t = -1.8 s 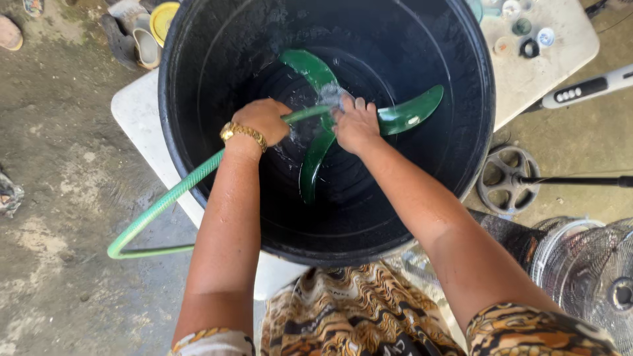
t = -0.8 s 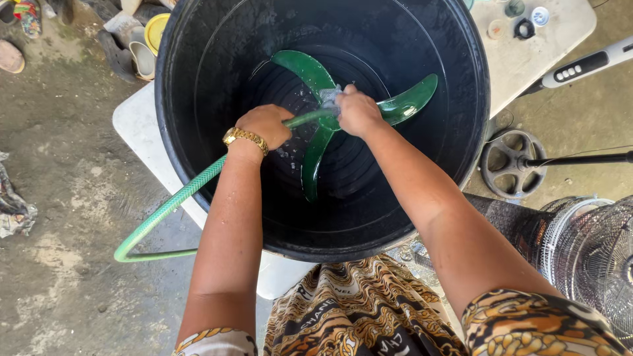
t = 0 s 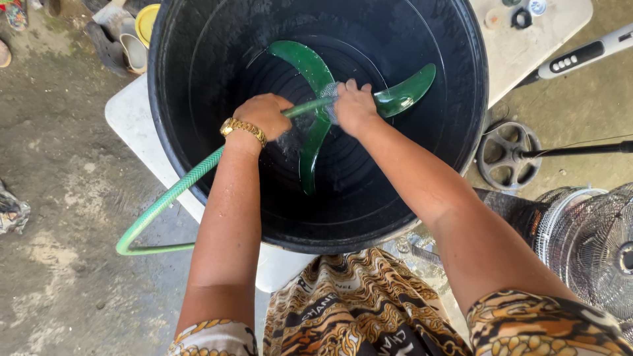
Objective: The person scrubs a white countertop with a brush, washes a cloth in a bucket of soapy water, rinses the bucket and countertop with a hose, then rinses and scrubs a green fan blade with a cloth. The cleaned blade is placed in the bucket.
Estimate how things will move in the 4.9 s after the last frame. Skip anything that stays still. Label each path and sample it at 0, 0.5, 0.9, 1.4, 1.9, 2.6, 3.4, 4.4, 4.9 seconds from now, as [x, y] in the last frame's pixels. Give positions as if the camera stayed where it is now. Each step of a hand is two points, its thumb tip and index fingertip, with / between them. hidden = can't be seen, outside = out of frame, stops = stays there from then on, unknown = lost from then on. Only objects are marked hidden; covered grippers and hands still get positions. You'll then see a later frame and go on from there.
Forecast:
green garden hose: [185, 183] [187, 190] [191, 193] [188, 193] [193, 194] [207, 210] [192, 216] [207, 214] [209, 211]
green three-wing fan blade: [331, 106] [331, 106] [331, 106] [331, 106] [331, 106] [343, 119] [331, 121] [325, 105] [324, 105]
gray mesh scrubbing cloth: [332, 101] [336, 113] [336, 86] [322, 106] [347, 66] [296, 83] [281, 57] [307, 21] [317, 15]
left hand: [285, 127]/[293, 116] [283, 120]/[290, 107] [277, 114]/[284, 102] [279, 115]/[284, 100] [280, 118]/[283, 106] [282, 123]/[282, 111] [263, 117]/[260, 101] [285, 116]/[287, 108] [305, 128]/[297, 116]
right hand: [339, 114]/[340, 110] [351, 123]/[343, 114] [339, 93]/[339, 83] [322, 130]/[327, 118] [336, 84]/[342, 80] [299, 88]/[317, 69] [286, 61]/[300, 38] [311, 14]/[323, 12] outside/[321, 0]

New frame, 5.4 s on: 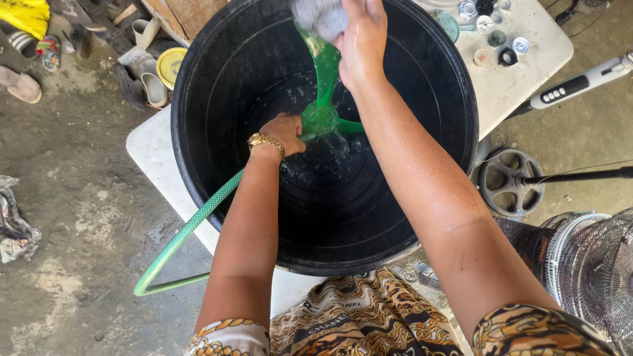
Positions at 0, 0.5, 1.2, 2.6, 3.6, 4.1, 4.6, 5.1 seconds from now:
green garden hose: [202, 214] [199, 211] [208, 200] [218, 191] [223, 197] [230, 202] [232, 199] [230, 193]
gray mesh scrubbing cloth: [320, 17] [320, 67] [320, 110] [315, 126] [315, 129] [315, 125] [315, 117] [315, 114]
left hand: [301, 149]/[298, 132] [303, 144]/[302, 129] [296, 122]/[298, 117] [303, 126]/[303, 123] [300, 125]/[303, 121] stops

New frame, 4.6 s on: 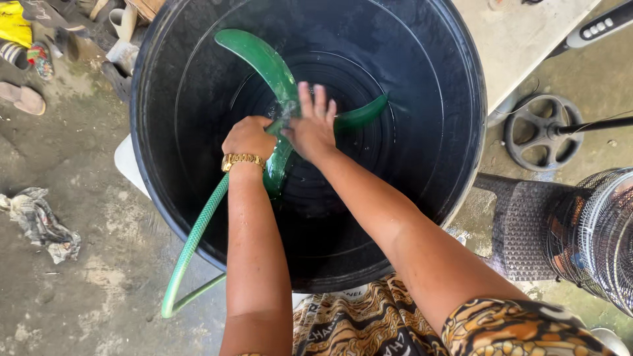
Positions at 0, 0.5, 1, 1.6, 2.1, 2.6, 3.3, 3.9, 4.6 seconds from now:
green garden hose: [203, 222] [200, 216] [196, 218] [198, 224] [200, 220] [200, 217] [200, 216] [198, 228] [200, 240]
green three-wing fan blade: [291, 126] [291, 126] [291, 126] [291, 126] [291, 126] [306, 108] [304, 114] [304, 114] [303, 127]
gray mesh scrubbing cloth: [291, 113] [290, 108] [313, 95] [292, 111] [301, 108] [310, 99] [305, 120] [307, 103] [360, 125]
left hand: [270, 130]/[272, 118] [271, 133]/[271, 117] [269, 131]/[266, 116] [271, 136]/[267, 121] [273, 131]/[271, 120] [271, 129]/[273, 114] [276, 129]/[272, 115] [296, 144]/[290, 132] [277, 141]/[272, 134]
right hand: [285, 130]/[289, 116] [287, 130]/[288, 119] [309, 95]/[308, 91] [292, 130]/[293, 110] [303, 121]/[302, 115] [310, 111]/[314, 103] [301, 133]/[302, 125] [314, 124]/[315, 106] [346, 113]/[350, 107]

